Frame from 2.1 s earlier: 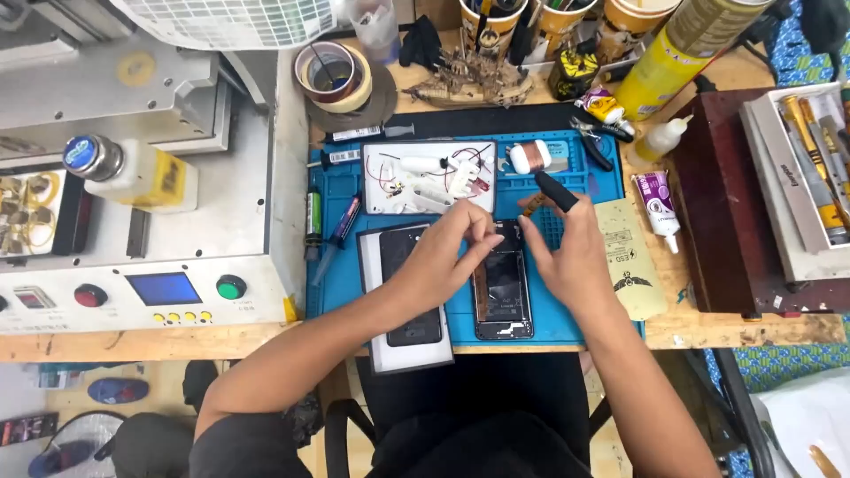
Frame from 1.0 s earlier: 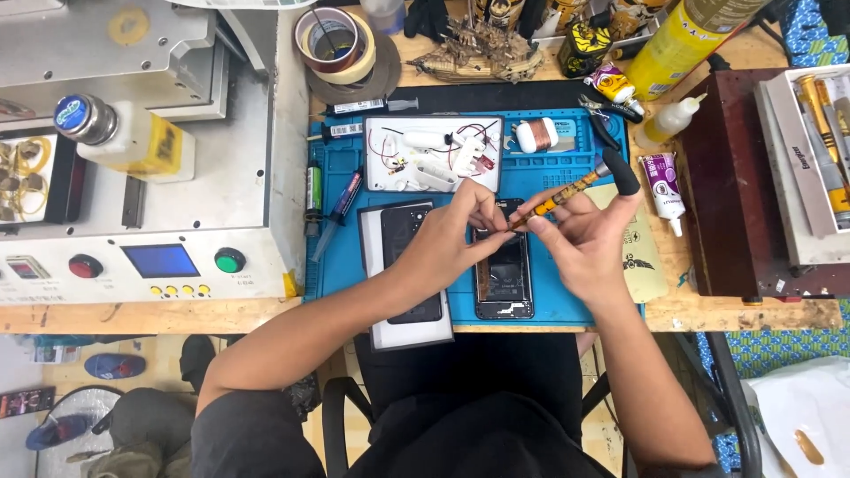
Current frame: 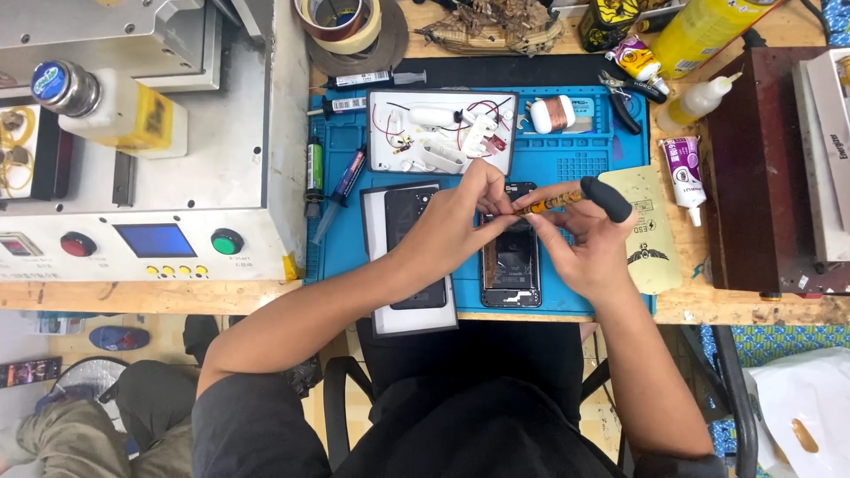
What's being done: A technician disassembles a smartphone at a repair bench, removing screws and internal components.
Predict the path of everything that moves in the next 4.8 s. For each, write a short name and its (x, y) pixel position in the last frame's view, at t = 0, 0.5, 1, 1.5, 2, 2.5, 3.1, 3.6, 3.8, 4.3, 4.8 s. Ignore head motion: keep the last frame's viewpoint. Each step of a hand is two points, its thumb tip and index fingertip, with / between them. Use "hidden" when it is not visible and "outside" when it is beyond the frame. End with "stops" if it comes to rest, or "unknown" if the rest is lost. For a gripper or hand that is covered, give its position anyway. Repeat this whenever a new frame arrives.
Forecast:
yellow precision screwdriver: (556, 200) (549, 203) (560, 186) (580, 165) (552, 167) (539, 168) stops
left hand: (511, 221)/(502, 201) (507, 219)/(499, 197) (510, 211)/(490, 180) (483, 151)/(474, 134) (474, 145)/(469, 138) (470, 139)/(462, 138) (456, 130)/(448, 126) (417, 248)/(419, 235) (419, 251)/(432, 241) (421, 250)/(434, 242) (437, 244)/(448, 230)
right hand: (539, 218)/(590, 173) (527, 217)/(576, 169) (528, 199)/(594, 166) (554, 176)/(620, 147) (531, 184)/(572, 146) (527, 186)/(550, 143) (522, 181)/(558, 153) (535, 178)/(550, 171) (538, 177)/(554, 141) (538, 180)/(555, 144) (536, 181)/(550, 153)

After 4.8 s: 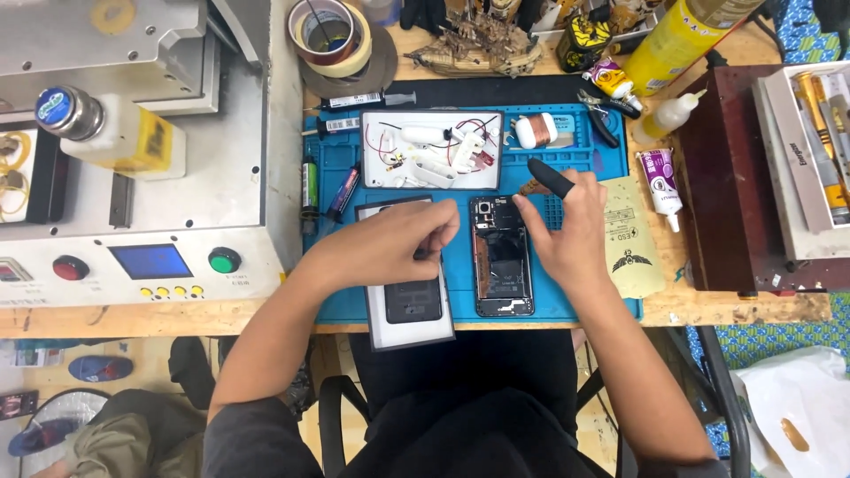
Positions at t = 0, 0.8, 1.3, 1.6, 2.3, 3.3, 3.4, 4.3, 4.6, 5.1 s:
yellow precision screwdriver: (531, 187) (528, 187) (528, 187) (527, 188) (524, 188) (572, 201) (581, 216) (570, 232) (572, 233) (580, 241)
left hand: (432, 259)/(443, 246) (468, 228)/(469, 239) (482, 228)/(480, 238) (491, 225)/(473, 219) (458, 192)/(459, 194) (477, 237)/(444, 228) (478, 249)/(443, 241) (474, 270)/(424, 271) (473, 269)/(426, 271) (468, 256)/(429, 263)
right hand: (524, 197)/(536, 171) (517, 195)/(532, 170) (514, 201)/(521, 191) (517, 201)/(527, 177) (515, 200)/(527, 162) (534, 211)/(606, 189) (541, 228)/(650, 183) (532, 247)/(640, 211) (536, 248)/(650, 218) (535, 246)/(663, 243)

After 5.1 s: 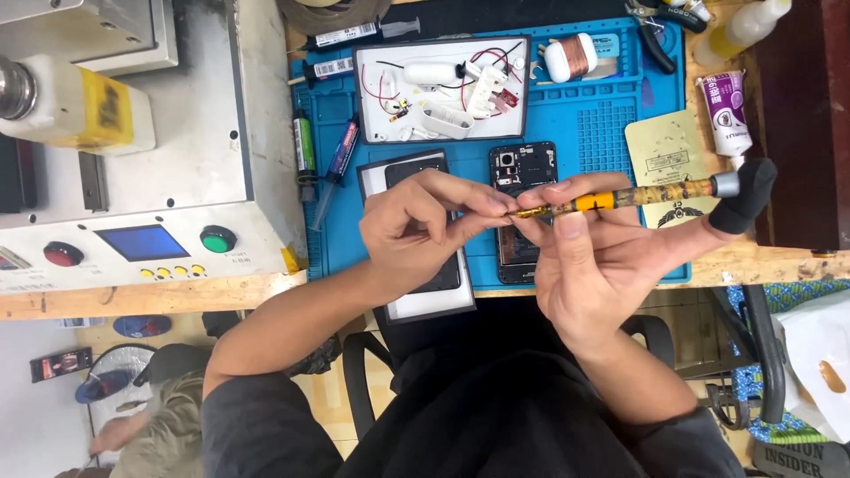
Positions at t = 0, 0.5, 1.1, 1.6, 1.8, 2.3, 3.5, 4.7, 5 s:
yellow precision screwdriver: (627, 198) (636, 178) (531, 107) (518, 115) (514, 118) (509, 128) (509, 124) (503, 117) (505, 116)
left hand: (490, 227)/(443, 238) (510, 216)/(471, 208) (347, 82)/(344, 87) (346, 87)/(346, 90) (346, 87)/(346, 90) (336, 85)/(339, 90) (442, 145)/(431, 140) (421, 250)/(421, 247) (420, 255)/(421, 244)
right hand: (571, 207)/(736, 196) (579, 188)/(749, 177) (512, 131)/(553, 82) (506, 138)/(531, 90) (504, 141)/(527, 89) (497, 144)/(515, 97) (507, 136)/(526, 99) (506, 133)/(510, 110) (506, 134)/(508, 98)

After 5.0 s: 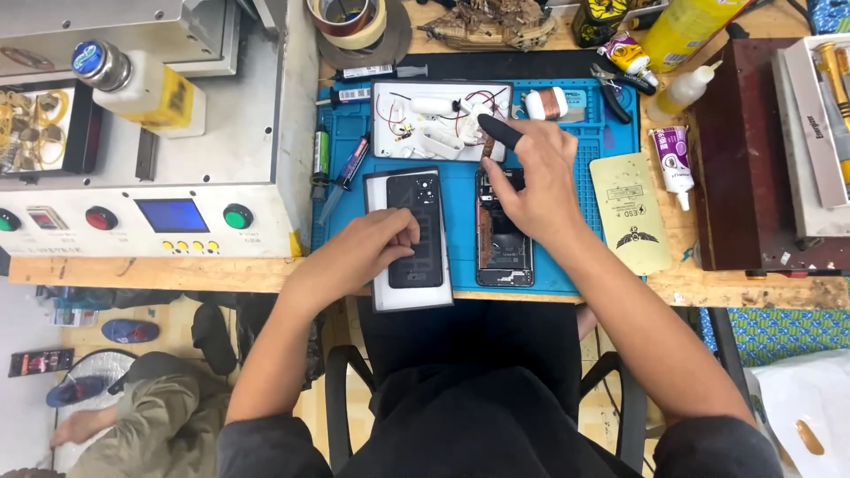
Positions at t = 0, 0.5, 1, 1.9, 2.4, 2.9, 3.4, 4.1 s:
yellow precision screwdriver: (489, 143) (492, 150) (484, 153) (484, 151) (482, 151) (487, 149) (605, 136) (572, 152)
left hand: (409, 252)/(412, 243) (401, 268)/(404, 257) (410, 263)/(414, 263) (423, 229)/(419, 202) (420, 219)/(421, 193) (452, 145)/(459, 126) (498, 178)/(501, 170) (502, 196)/(504, 179)
right hand: (490, 159)/(491, 128) (482, 161)/(500, 137) (478, 165)/(494, 149) (482, 162)/(488, 151) (483, 162)/(487, 150) (481, 164)/(490, 150) (567, 153)/(687, 116) (533, 176)/(635, 118)

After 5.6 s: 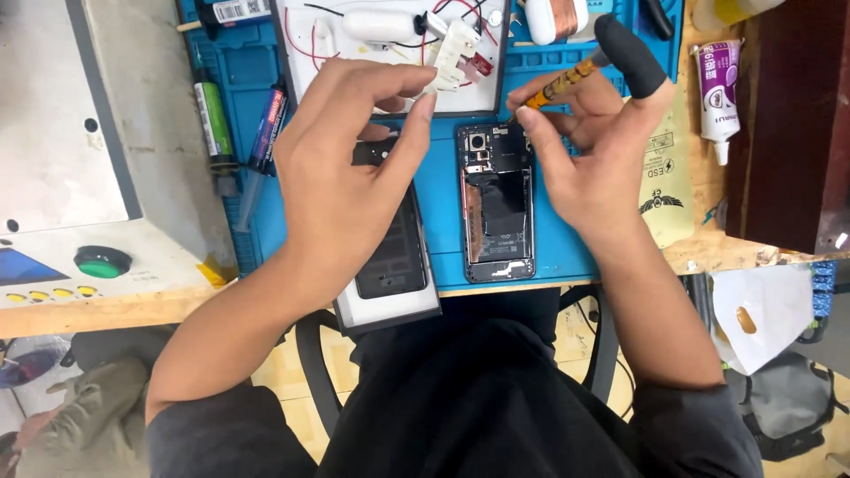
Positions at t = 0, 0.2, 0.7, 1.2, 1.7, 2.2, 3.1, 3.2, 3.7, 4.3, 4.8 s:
yellow precision screwdriver: (559, 85) (549, 90) (535, 95) (532, 98) (542, 94) (538, 95) (536, 95) (536, 95) (545, 90) stops
left hand: (421, 100)/(427, 84) (422, 100)/(426, 87) (427, 107)/(436, 101) (431, 111)/(440, 105) (433, 114)/(442, 108) stops
right hand: (523, 109)/(602, 40) (515, 120)/(588, 43) (504, 125)/(568, 46) (502, 125)/(565, 48) (512, 120)/(576, 41) (506, 125)/(570, 42) (505, 124)/(570, 41) (504, 124)/(571, 37) (512, 119)/(582, 42) stops

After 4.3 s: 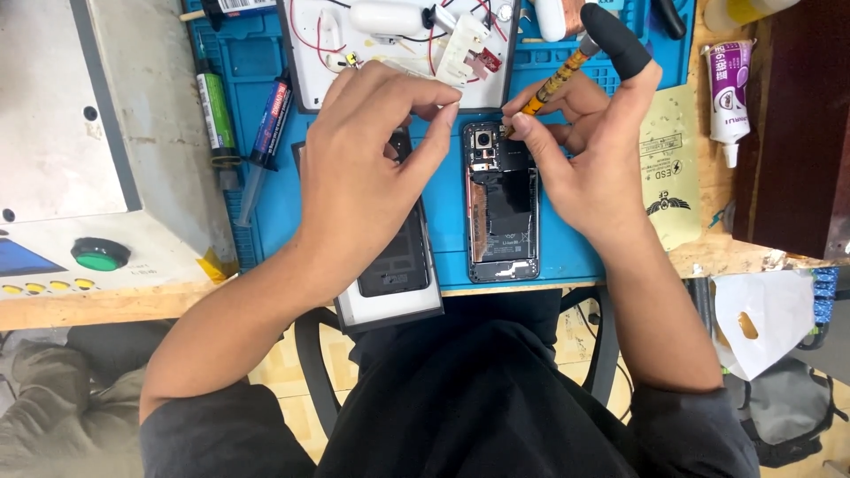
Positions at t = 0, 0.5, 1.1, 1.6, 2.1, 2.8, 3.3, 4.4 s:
right hand: (518, 118)/(593, 32) (518, 117)/(599, 35) (517, 114)/(597, 36) (516, 114)/(595, 38) (513, 118)/(592, 28) (509, 123)/(577, 35) (511, 124)/(572, 38) (516, 115)/(587, 42)

